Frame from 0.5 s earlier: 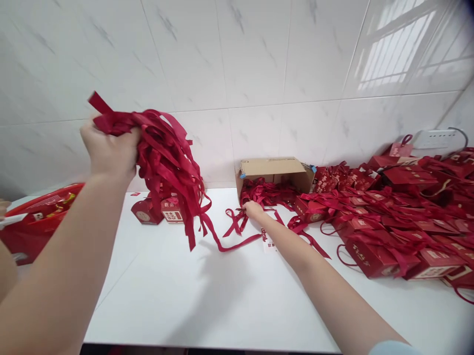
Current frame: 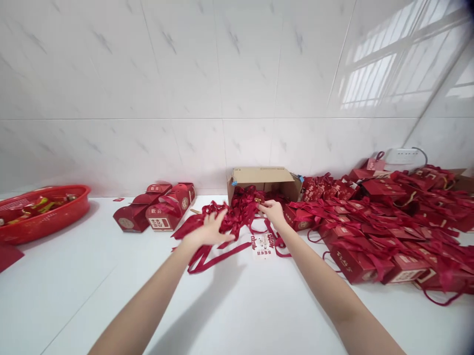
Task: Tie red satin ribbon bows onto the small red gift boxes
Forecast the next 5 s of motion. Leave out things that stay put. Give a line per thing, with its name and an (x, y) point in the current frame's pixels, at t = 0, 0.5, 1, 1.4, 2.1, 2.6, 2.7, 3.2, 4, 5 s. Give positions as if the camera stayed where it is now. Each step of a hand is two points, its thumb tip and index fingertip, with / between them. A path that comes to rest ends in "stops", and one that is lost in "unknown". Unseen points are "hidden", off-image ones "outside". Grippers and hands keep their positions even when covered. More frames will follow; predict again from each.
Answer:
bunch of red satin ribbons: (207, 225) (206, 233) (206, 233) (206, 233) (206, 233) (208, 230) (211, 228) (219, 229) (221, 232) (221, 232)
white card with red print: (262, 245) (260, 243) (244, 236) (241, 236) (224, 240) (247, 224) stops
flat wooden stick: hidden (266, 214) (284, 213) (271, 214) (307, 236) (306, 247) (306, 249) (304, 269) stops
plain red tapered gift box: hidden hidden hidden hidden (145, 230) (145, 230) (145, 230) (145, 230) (133, 245) (220, 270)
left hand: (233, 238)/(225, 209) (268, 250)/(260, 235) (251, 247)/(251, 243) (269, 291)/(265, 265) (250, 241)/(251, 231) (213, 273)/(199, 255) (225, 264)/(213, 249) (245, 249)/(242, 240) (127, 242)/(120, 245) (223, 281)/(178, 262)
right hand: (255, 203)/(256, 205) (266, 205)/(267, 206) (285, 203)/(282, 202) (265, 213)/(273, 209) (312, 253)/(303, 245) (294, 219)/(291, 212) (291, 217)/(287, 211) (247, 237)/(245, 236) (257, 243)/(252, 238) (312, 250)/(312, 244)

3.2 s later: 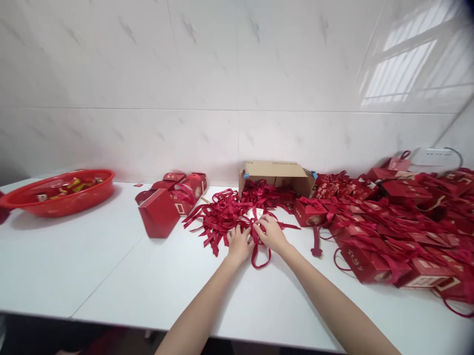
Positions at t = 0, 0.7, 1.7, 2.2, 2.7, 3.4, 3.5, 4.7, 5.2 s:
plain red tapered gift box: (159, 213) (152, 225) (231, 253) (231, 253) (231, 253) (231, 253) (231, 253) (254, 281) (256, 288)
small red ribbon bow: (316, 250) (316, 250) (322, 245) (304, 252) (279, 309) (275, 336) (274, 337) (258, 284) (255, 276)
left hand: (253, 240)/(250, 231) (148, 221)/(141, 223) (233, 264)/(193, 241) (240, 282)/(214, 263) (268, 301)/(270, 302) (262, 327)/(268, 312) (262, 328)/(268, 315) (251, 270)/(240, 250) (247, 271)/(248, 273)
right hand: (256, 228)/(254, 227) (265, 235)/(260, 230) (321, 246)/(322, 240) (310, 252)/(307, 248) (284, 307)/(281, 309) (272, 326)/(268, 332) (271, 327)/(268, 333) (262, 281)/(259, 280) (261, 275)/(257, 274)

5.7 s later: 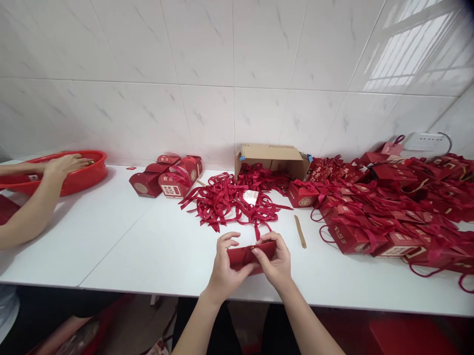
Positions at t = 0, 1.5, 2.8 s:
plain red tapered gift box: (250, 258) (249, 269) (245, 265)
small red ribbon bow: (252, 252) (247, 268) (245, 270)
left hand: (251, 261)/(238, 244) (240, 261)/(242, 259) (234, 274)/(244, 275)
right hand: (256, 249)/(260, 240) (253, 275)/(261, 267) (259, 271)/(244, 263)

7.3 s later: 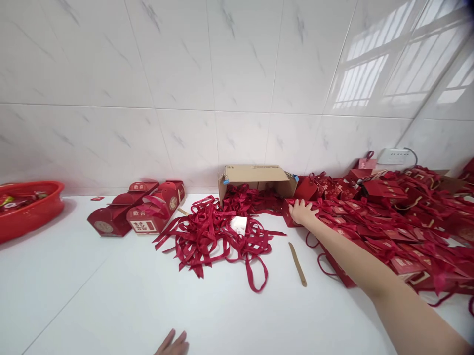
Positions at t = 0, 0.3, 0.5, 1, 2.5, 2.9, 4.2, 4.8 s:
bunch of red satin ribbons: (211, 235) (211, 235) (211, 235) (211, 238) (202, 246) (204, 245) (241, 227) (245, 235)
single red satin ribbon: hidden hidden hidden hidden (234, 309) (282, 286) hidden (305, 301)
short crimson satin ribbon: (157, 204) (157, 204) (157, 204) (157, 204) (157, 204) (157, 204) (157, 204) (169, 212)
right hand: (290, 205)/(296, 200) (276, 218)/(278, 209) (249, 277)/(247, 266) (248, 304)/(239, 295) (233, 316)/(242, 329) (289, 270)/(283, 274) unknown

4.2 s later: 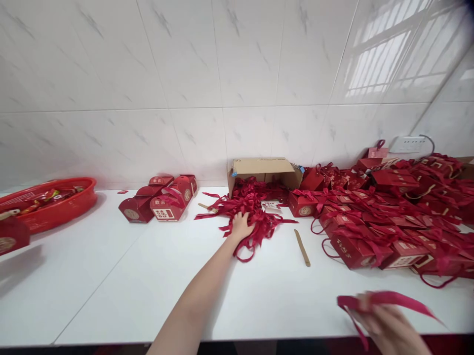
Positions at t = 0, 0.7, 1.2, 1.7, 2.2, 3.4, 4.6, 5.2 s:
single red satin ribbon: hidden (306, 275) (309, 281) (300, 286) (302, 289) (258, 332) (267, 297) (267, 297)
small red gift box with gold print: (167, 206) (173, 206) (183, 215) (228, 260) (226, 262) (226, 262) (232, 288) (232, 290)
short crimson satin ribbon: (176, 194) (185, 201) (192, 207) (238, 264) (213, 198) hidden hidden hidden
left hand: (256, 223)/(248, 212) (188, 196)/(183, 191) (193, 214)/(186, 208) (221, 268)/(225, 250) (203, 199)/(198, 196) (256, 336)/(260, 332) (237, 295)/(247, 275) (237, 290)/(241, 265)

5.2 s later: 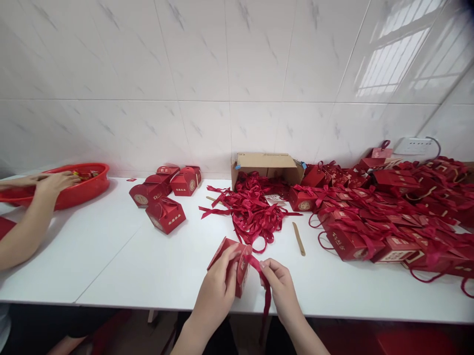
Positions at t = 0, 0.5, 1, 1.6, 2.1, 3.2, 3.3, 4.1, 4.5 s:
single red satin ribbon: (262, 273) (264, 276) (257, 273) (244, 252) (253, 254) (237, 259) (237, 260) (248, 266) (256, 261)
left hand: (236, 265)/(240, 245) (235, 263)/(238, 244) (239, 253)/(245, 249) (233, 223)/(229, 214) (214, 258)/(213, 250) (209, 256)/(204, 250) (208, 252)/(206, 252) (206, 253)/(206, 251) (211, 261)/(204, 272)
right hand: (261, 260)/(262, 277) (262, 262)/(265, 280) (254, 258)/(256, 274) (244, 240)/(240, 235) (279, 226)/(275, 227) (223, 259)/(225, 266) (222, 260)/(225, 267) (250, 275)/(250, 269) (262, 265)/(260, 264)

